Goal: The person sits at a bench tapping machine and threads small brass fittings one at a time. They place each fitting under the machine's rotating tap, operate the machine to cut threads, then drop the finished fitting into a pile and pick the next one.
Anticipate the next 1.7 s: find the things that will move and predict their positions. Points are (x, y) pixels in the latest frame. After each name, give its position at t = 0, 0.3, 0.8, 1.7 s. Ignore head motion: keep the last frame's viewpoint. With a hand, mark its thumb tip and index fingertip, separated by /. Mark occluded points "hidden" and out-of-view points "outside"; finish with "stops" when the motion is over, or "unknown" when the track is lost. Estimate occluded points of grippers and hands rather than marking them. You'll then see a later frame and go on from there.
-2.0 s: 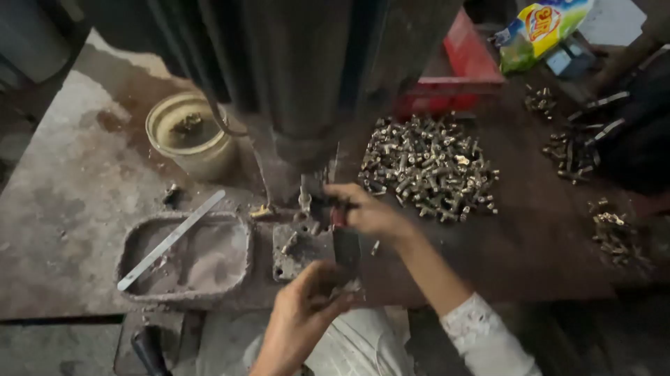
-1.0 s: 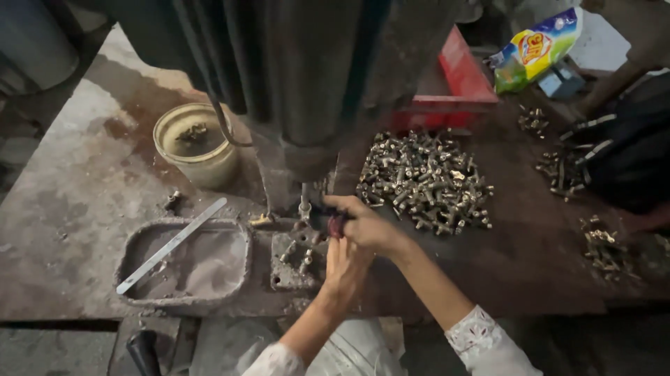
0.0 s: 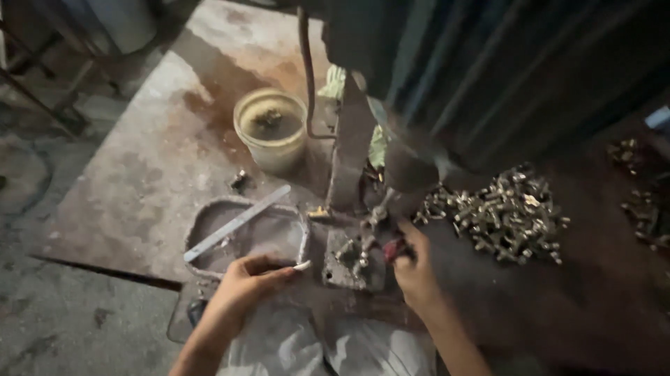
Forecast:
small brass pin: (301, 266) (348, 283) hidden hidden
left hand: (289, 273)/(293, 266) (340, 294)/(337, 287) (345, 268)/(341, 261) (345, 254)/(334, 228)

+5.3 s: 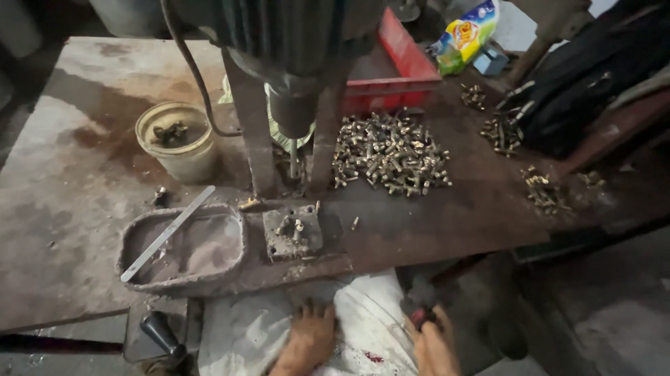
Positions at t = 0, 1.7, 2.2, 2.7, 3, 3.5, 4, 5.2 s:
red-handled pliers: (421, 316) hidden hidden hidden hidden (348, 228) (326, 237) (324, 191)
brass valve fitting: (298, 230) (298, 230) (298, 230) (298, 230) (298, 230) (298, 230) (304, 224) (290, 198)
left hand: (332, 328)/(329, 303) outside outside/(341, 366) (330, 361)/(327, 359) (333, 353)/(330, 357) (309, 303)/(299, 310) (306, 219)/(290, 203) (364, 228)/(363, 224)

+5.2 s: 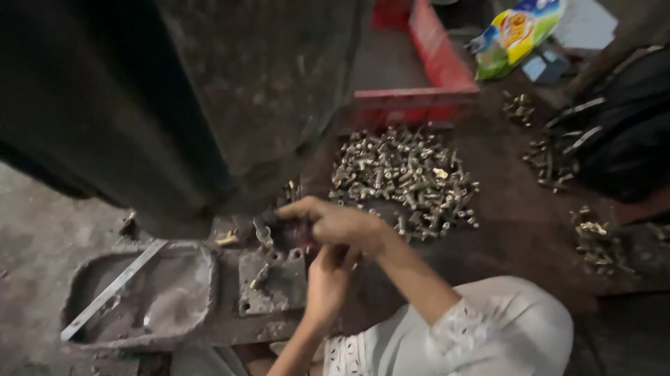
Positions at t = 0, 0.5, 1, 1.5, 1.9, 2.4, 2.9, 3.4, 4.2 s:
red-handled pliers: (300, 230) (307, 236) (308, 230) (320, 253) (333, 255) (333, 260) (322, 259) (317, 260) (313, 270)
brass valve fitting: (263, 234) (272, 233) (274, 223) (296, 231) (310, 228) (307, 233) (297, 232) (290, 236) (294, 245)
small brass pin: hidden hidden (329, 267) (290, 284) (256, 298) (208, 319) (267, 318) hidden hidden
left hand: (353, 267)/(354, 260) (295, 322)/(302, 292) (328, 296)/(331, 279) (219, 345)/(225, 327) (187, 335)/(192, 328) (189, 332)/(197, 319) (262, 335)/(258, 326) (279, 321)/(265, 298) (265, 306)/(259, 279)
right hand: (308, 239)/(279, 214) (317, 247)/(292, 223) (322, 240)/(293, 215) (332, 261)/(317, 230) (339, 261)/(335, 230) (337, 266)/(324, 235) (331, 260)/(321, 229) (326, 269)/(296, 234) (322, 273)/(321, 245)

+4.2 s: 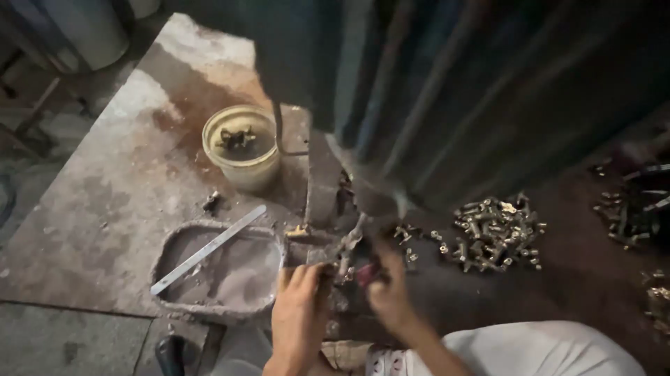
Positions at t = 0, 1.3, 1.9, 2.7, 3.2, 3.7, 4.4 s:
red-handled pliers: (367, 268) (373, 288) (370, 284) (374, 268) (375, 254) (371, 241) (371, 243)
brass valve fitting: (351, 241) (348, 267) hidden hidden hidden hidden hidden
brass valve fitting: (338, 287) (338, 287) (348, 271) (353, 235) (346, 245) (342, 232) (344, 228)
brass valve fitting: hidden hidden hidden hidden hidden (362, 295) (353, 274)
left hand: (323, 291)/(322, 264) (321, 281)/(335, 255) (295, 274)/(296, 260) (316, 249)/(317, 230) (410, 281)/(404, 260) (384, 332)/(387, 294) (380, 326)/(380, 306)
right hand: (374, 274)/(379, 247) (383, 288)/(370, 256) (387, 313)/(361, 285) (385, 271)/(386, 244) (394, 256)/(380, 223) (372, 242)/(358, 217) (380, 249)/(364, 219)

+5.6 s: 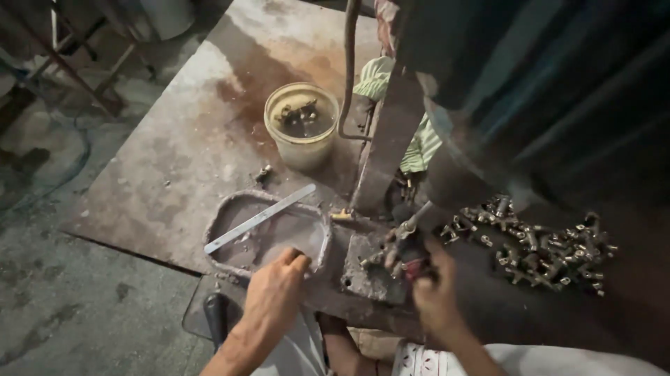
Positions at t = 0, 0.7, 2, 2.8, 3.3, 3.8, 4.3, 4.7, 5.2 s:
red-handled pliers: (416, 263) (416, 270) (414, 271) (419, 268) (411, 279) (418, 266) (421, 265) (437, 266) (434, 267)
brass valve fitting: (405, 229) (401, 238) (401, 235) (400, 240) (305, 146) (274, 191) (274, 191) (267, 190) (257, 184)
brass valve fitting: (396, 269) (396, 269) (396, 269) (396, 269) (393, 270) (408, 231) (409, 232) (417, 233) (415, 234)
left hand: (299, 280)/(307, 266) (377, 309)/(373, 296) (363, 288)/(357, 266) (369, 280)/(374, 269) (324, 214)/(317, 189) (406, 247)/(394, 219) (404, 253)/(401, 225) (262, 184)/(250, 182) (264, 173)/(251, 187)
right hand: (424, 278)/(431, 258) (430, 283)/(432, 247) (421, 284)/(429, 251) (427, 286)/(424, 251) (420, 297)/(401, 272) (419, 281)/(423, 248) (424, 267)/(426, 249) (430, 269)/(440, 238) (425, 272)/(422, 237)

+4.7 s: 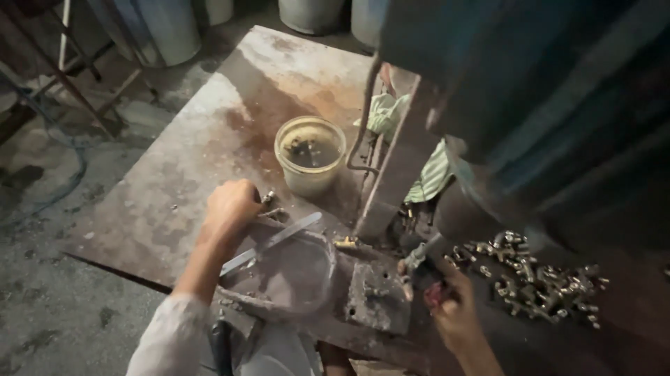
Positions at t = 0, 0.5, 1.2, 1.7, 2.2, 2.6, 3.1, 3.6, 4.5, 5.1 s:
red-handled pliers: (434, 290) (433, 292) (414, 291) (401, 285) (421, 267) (430, 260) (423, 270) (410, 295) (418, 293) (416, 293)
brass valve fitting: (270, 213) (259, 207) (303, 150) hidden hidden hidden hidden hidden hidden hidden
brass valve fitting: (415, 258) (412, 258) (406, 256) (394, 263) (405, 256) (422, 249) (411, 254) (405, 260) stops
brass valve fitting: hidden hidden hidden hidden (433, 372) (405, 299) (385, 304) stops
small brass pin: hidden hidden hidden hidden hidden (465, 326) hidden hidden (360, 315) hidden
left hand: (265, 207)/(254, 204) (267, 196)/(254, 209) (308, 163)/(296, 164) (468, 319)/(477, 299) (433, 352)/(436, 341) (398, 337)/(424, 313) outside/(465, 374) (325, 320)/(330, 297) (349, 334)/(350, 325) (380, 333)/(377, 319)
right hand: (428, 293)/(437, 262) (425, 297)/(420, 262) (420, 304)/(428, 279) (413, 296)/(413, 262) (435, 280)/(401, 245) (447, 272)/(426, 239) (435, 284)/(416, 245) (414, 305)/(422, 278) (417, 301)/(428, 275) (419, 302)/(425, 278)

